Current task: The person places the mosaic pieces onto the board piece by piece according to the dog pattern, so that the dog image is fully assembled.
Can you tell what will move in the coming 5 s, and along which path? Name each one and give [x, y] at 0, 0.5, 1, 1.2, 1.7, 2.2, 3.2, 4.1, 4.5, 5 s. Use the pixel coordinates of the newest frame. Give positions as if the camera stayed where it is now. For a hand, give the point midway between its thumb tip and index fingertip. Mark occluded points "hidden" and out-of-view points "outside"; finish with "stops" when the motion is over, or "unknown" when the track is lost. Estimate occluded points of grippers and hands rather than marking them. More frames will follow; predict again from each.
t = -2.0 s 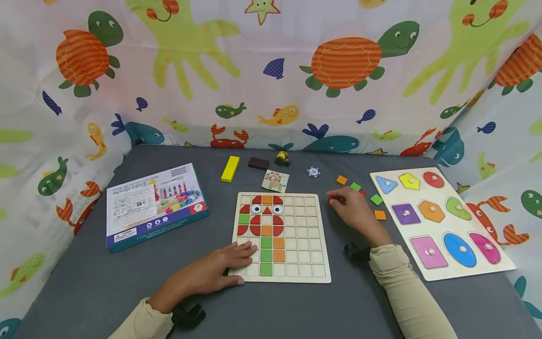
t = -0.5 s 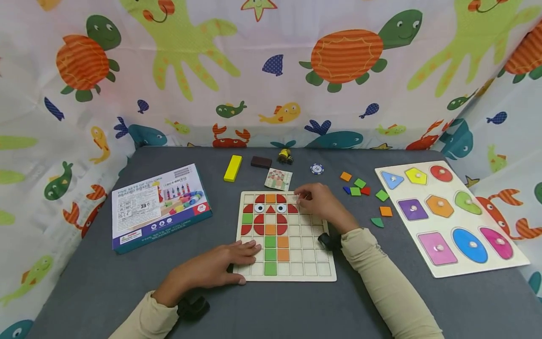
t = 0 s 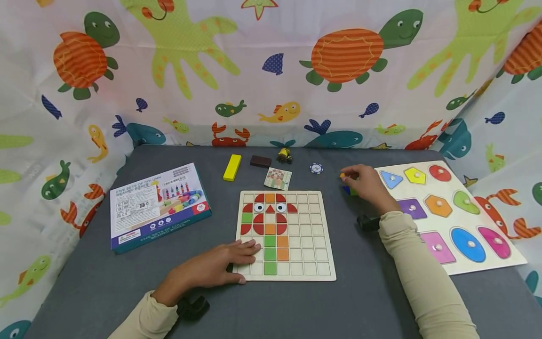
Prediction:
light green square tile: [358, 182] [357, 182] [323, 189] [306, 201] [292, 217] stops
red quarter-circle tile: [366, 190] [366, 190] [366, 190] [366, 190] [366, 190] [366, 190] hidden [314, 211] [294, 227] [294, 228]
right hand: [343, 176] [356, 181] [323, 188] [306, 197] [292, 214] [303, 202] [361, 190] [314, 209] [294, 224] [306, 217]

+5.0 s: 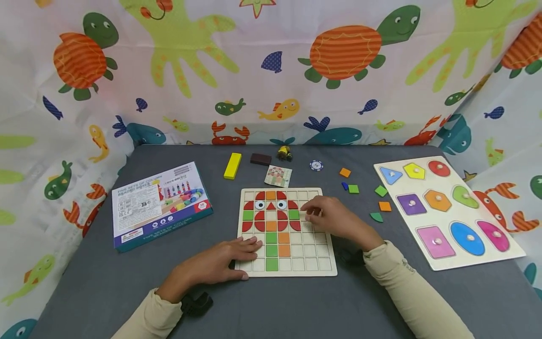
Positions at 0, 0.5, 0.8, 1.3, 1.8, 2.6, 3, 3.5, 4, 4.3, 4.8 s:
orange square tile: [384, 206] [384, 207] [383, 207] [370, 209] [324, 220] [295, 238] stops
orange square tile: [346, 172] [346, 172] [346, 172] [346, 172] [346, 172] [346, 172] [346, 172] [344, 173] [343, 173] [324, 203] [296, 242]
right hand: [306, 214] [370, 202] [383, 205] [369, 207] [325, 215] [296, 232] [330, 187] [348, 172] [341, 175] [324, 201] [298, 239]

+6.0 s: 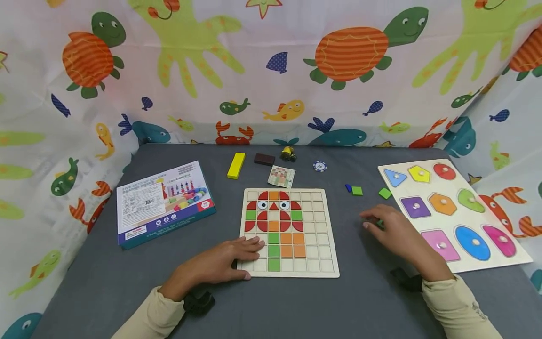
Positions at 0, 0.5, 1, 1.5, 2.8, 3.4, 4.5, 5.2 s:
dark green quarter-circle tile: [380, 224] [381, 223] [352, 217] [312, 234] [310, 239] stops
light green square tile: [357, 190] [357, 190] [357, 190] [357, 190] [358, 193] [328, 213] [312, 251] [312, 251]
right hand: [361, 220] [373, 222] [352, 212] [313, 231] [359, 192] [329, 209] [343, 209] [367, 194]

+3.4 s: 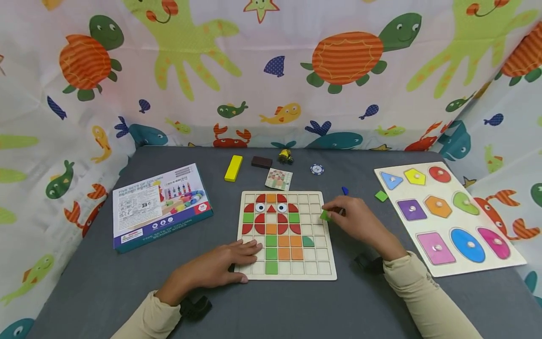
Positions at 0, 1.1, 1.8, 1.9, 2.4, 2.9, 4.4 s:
light green square tile: [325, 216] [310, 254] stops
light green square tile: [381, 196] [381, 196] [371, 199] [367, 203] [349, 216] [318, 248] [311, 268]
right hand: [326, 211] [340, 211] [363, 197] [364, 198] [348, 216] [319, 243] [343, 193]

